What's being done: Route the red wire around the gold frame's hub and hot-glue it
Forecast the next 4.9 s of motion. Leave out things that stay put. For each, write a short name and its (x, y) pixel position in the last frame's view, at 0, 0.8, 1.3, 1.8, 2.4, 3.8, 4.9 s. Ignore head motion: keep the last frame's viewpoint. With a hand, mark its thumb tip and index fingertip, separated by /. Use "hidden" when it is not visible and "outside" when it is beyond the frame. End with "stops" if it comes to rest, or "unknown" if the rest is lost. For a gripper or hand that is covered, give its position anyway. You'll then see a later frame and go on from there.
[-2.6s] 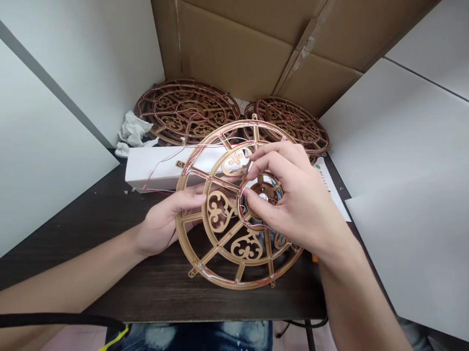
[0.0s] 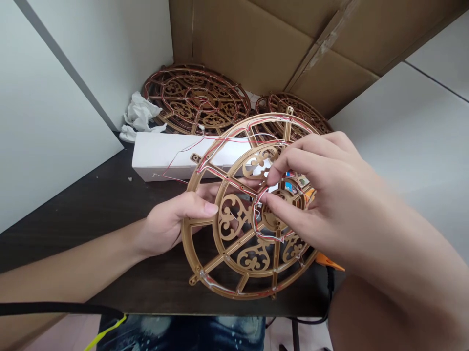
round gold ornamental frame with red and white wiring: (260, 204) (253, 212) (249, 217) (248, 218) stops
left hand: (219, 208)/(252, 203) (224, 214)/(256, 216) (222, 221)/(260, 203) (224, 219)/(264, 203) (223, 210)/(252, 205) (219, 212)/(248, 200) (220, 213)/(256, 195)
right hand: (270, 192)/(278, 192) (268, 195)/(273, 198) (262, 198)/(264, 202) (263, 200)/(267, 206) (266, 211)/(260, 201) (266, 197)/(261, 204) (267, 198)/(265, 204)

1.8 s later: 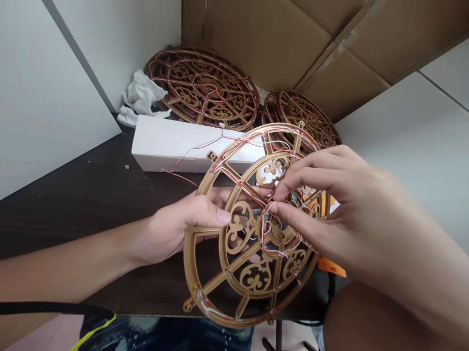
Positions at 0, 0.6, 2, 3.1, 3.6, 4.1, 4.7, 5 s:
round gold ornamental frame with red and white wiring: (262, 220) (258, 224) (256, 221) (255, 219) (255, 223) stops
left hand: (237, 221)/(280, 205) (235, 210)/(270, 207) (230, 211)/(260, 200) (230, 212)/(267, 195) (230, 213)/(268, 195) (224, 210)/(267, 191) (223, 210)/(273, 195) (222, 213)/(273, 194)
right hand: (274, 201)/(278, 208) (278, 214)/(272, 202) (277, 198)/(271, 205) (278, 199)/(275, 206) (279, 199)/(272, 204) (275, 199)/(267, 204) (270, 197)/(269, 203) (274, 197)/(282, 209)

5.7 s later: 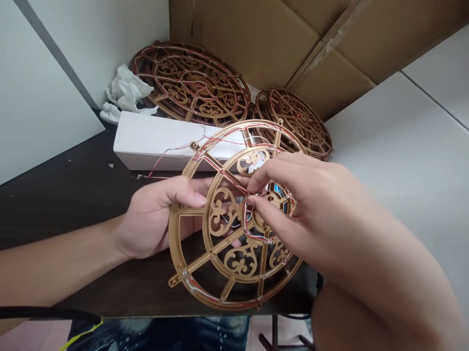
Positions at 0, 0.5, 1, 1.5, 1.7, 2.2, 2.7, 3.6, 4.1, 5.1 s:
round gold ornamental frame with red and white wiring: (246, 212) (250, 215) (245, 214) (240, 213) (240, 217) (249, 212) (255, 207) (260, 211) (260, 211) (263, 209)
left hand: (204, 202)/(250, 196) (199, 192)/(247, 181) (196, 192)/(250, 179) (194, 192)/(246, 179) (193, 193)/(243, 180) (192, 196)/(259, 181) (194, 192)/(266, 178) (201, 192)/(263, 182) (201, 190)/(269, 183) (199, 182)/(256, 182)
right hand: (260, 197)/(263, 203) (258, 208)/(251, 202) (260, 213)/(246, 202) (244, 213)/(242, 202) (243, 211)/(240, 203) (251, 216)/(250, 203) (252, 218)/(250, 207) (248, 218)/(249, 198) (245, 216)/(251, 191) (252, 211)/(252, 196)

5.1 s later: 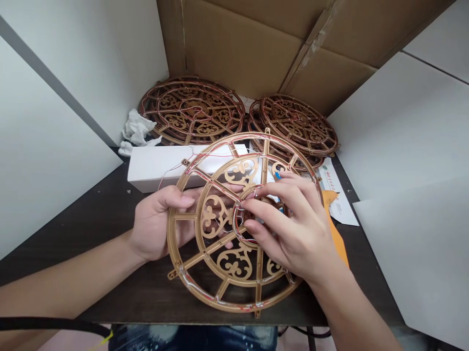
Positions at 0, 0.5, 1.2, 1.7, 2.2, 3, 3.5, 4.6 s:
round gold ornamental frame with red and white wiring: (249, 218) (240, 197) (255, 205) (257, 218) (239, 244) (222, 261) stops
orange hot glue gun: (331, 220) (331, 220) (322, 220) (432, 136) (354, 200) (310, 219) (310, 223) (306, 247)
left hand: (190, 200)/(240, 195) (169, 170)/(230, 161) (166, 174)/(196, 195) (146, 179)/(201, 169) (195, 175)/(235, 180) (197, 167)/(238, 196) (198, 167)/(236, 194) (200, 167)/(235, 182)
right hand: (247, 220)/(245, 206) (369, 187)/(371, 173) (305, 220)/(318, 215) (458, 131)/(380, 116) (404, 204)/(296, 203) (349, 221)/(280, 220) (346, 228)/(279, 219) (321, 293)/(287, 264)

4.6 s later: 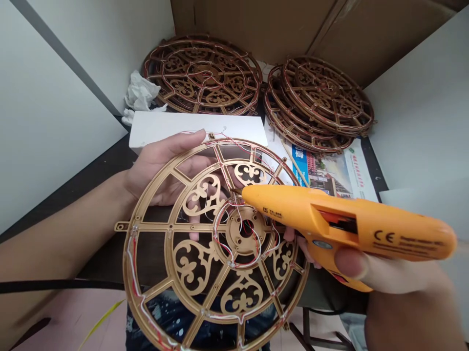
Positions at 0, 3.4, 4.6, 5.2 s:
round gold ornamental frame with red and white wiring: (229, 239) hidden (221, 231) (234, 219)
orange hot glue gun: (337, 230) (348, 201) stops
right hand: (348, 282)/(304, 248) (232, 223)/(225, 204) (215, 239)/(225, 184) (223, 218)/(238, 183)

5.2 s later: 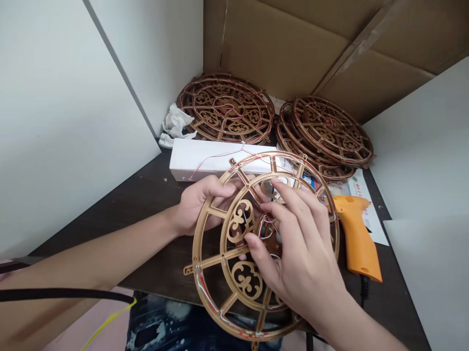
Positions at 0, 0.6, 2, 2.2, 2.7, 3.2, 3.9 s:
round gold ornamental frame with red and white wiring: (267, 239) (272, 236) (277, 238) (275, 237) (272, 232) (273, 195) (266, 172)
left hand: (237, 191)/(247, 204) (232, 180)/(225, 194) (236, 183)/(221, 200) (233, 183)/(241, 191) (231, 179)/(264, 180) (201, 169)/(242, 150) (193, 196)/(210, 178)
right hand: (248, 236)/(262, 206) (253, 231)/(266, 202) (255, 228)/(261, 200) (256, 227)/(261, 198) (261, 225)/(263, 202) (337, 213)/(347, 184) (338, 176)/(339, 173)

